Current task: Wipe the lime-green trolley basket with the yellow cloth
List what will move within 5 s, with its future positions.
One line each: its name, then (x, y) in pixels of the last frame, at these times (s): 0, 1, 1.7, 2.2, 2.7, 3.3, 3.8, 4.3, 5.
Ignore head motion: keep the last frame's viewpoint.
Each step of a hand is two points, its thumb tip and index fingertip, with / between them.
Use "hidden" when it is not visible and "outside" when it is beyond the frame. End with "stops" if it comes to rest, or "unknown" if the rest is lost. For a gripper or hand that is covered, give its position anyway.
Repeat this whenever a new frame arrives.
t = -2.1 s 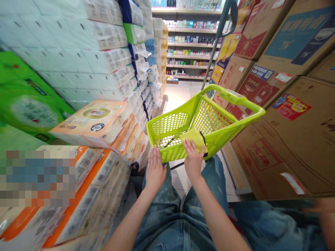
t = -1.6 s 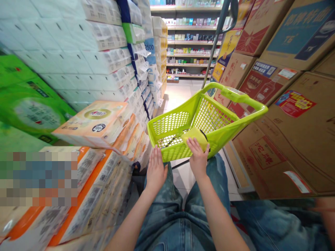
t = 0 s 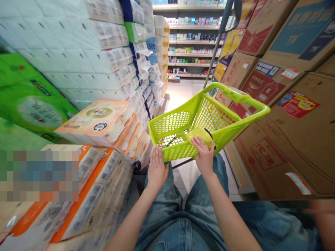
yellow cloth with black trim: (200, 137) (185, 142) (184, 143) (202, 136) (178, 143) (171, 145) (193, 139) (192, 138) (212, 132)
left hand: (166, 162)/(160, 147) (165, 163)/(159, 147) (164, 163)/(160, 148) (166, 163)/(160, 147) (165, 163)/(160, 148) (162, 163)/(160, 148) (166, 163)/(160, 147) (166, 163)/(160, 147) (194, 151)/(197, 135)
right hand: (200, 152)/(190, 140) (181, 157)/(172, 143) (179, 157)/(171, 144) (201, 152)/(192, 138) (180, 158)/(169, 147) (169, 160)/(159, 150) (190, 153)/(181, 141) (192, 154)/(181, 142) (213, 142)/(202, 133)

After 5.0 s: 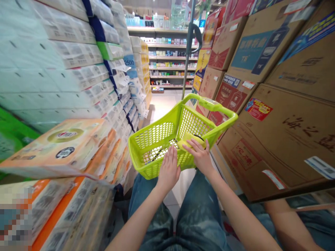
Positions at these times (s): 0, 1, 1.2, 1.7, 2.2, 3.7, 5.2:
yellow cloth with black trim: (192, 142) (221, 128) (199, 139) (221, 128) (206, 135) (215, 130) (217, 129)
left hand: (177, 165)/(177, 148) (183, 164)/(184, 147) stops
right hand: (195, 152)/(183, 145) (218, 139)/(212, 127) (197, 151)/(188, 139) (219, 140)/(214, 127) (208, 148)/(197, 136) (215, 139)/(205, 131) (217, 140)/(209, 129)

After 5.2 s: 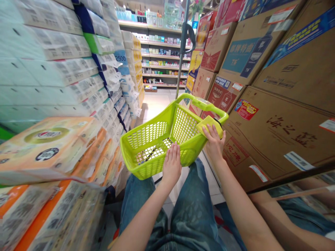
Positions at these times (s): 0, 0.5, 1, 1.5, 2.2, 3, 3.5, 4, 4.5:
yellow cloth with black trim: (210, 128) (194, 137) (188, 142) (204, 133) (198, 136) (188, 142) (207, 131) (209, 130) (188, 141)
right hand: (210, 139)/(203, 128) (196, 149)/(187, 137) (186, 154)/(178, 142) (199, 145)/(194, 131) (195, 149)/(188, 135) (187, 154)/(178, 143) (203, 143)/(196, 131) (208, 142)/(200, 130) (188, 153)/(178, 143)

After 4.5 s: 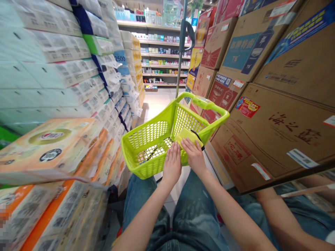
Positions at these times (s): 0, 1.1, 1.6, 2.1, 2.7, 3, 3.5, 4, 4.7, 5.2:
yellow cloth with black trim: (189, 139) (213, 127) (197, 135) (189, 140) (205, 131) (190, 139) (197, 135) (217, 123) (209, 129) (189, 139)
right hand: (188, 152)/(179, 142) (209, 139)/(203, 127) (199, 147)/(189, 136) (187, 153)/(178, 142) (201, 144)/(194, 131) (192, 150)/(182, 141) (195, 148)/(186, 137) (215, 134)/(209, 125) (209, 140)/(201, 129) (187, 154)/(177, 144)

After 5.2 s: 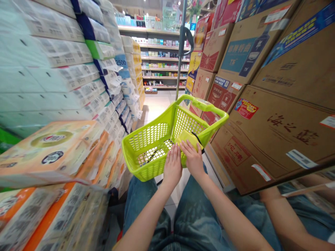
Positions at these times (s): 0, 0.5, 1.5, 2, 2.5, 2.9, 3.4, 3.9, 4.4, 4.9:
yellow cloth with black trim: (189, 141) (210, 130) (189, 140) (199, 136) (214, 126) (189, 142) (208, 131) (210, 129) (190, 142) (209, 131)
right hand: (188, 156)/(177, 145) (207, 143)/(201, 130) (190, 154)/(179, 144) (197, 150)/(188, 138) (213, 137)/(205, 127) (187, 155)/(178, 144) (205, 144)/(197, 132) (210, 141)/(201, 130) (188, 156)/(178, 145) (204, 144)/(197, 132)

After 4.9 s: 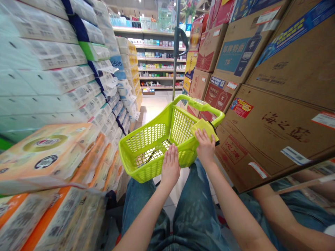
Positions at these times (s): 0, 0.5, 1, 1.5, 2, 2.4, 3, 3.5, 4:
yellow cloth with black trim: (205, 130) (204, 129) (188, 140) (208, 127) (186, 141) (209, 127) (194, 136) (186, 141) (207, 127)
right hand: (201, 144)/(194, 132) (204, 142)/(195, 132) (186, 152)/(178, 142) (208, 139)/(201, 128) (184, 155)/(175, 145) (208, 139)/(201, 128) (196, 148)/(187, 138) (185, 155)/(177, 143) (207, 141)/(200, 130)

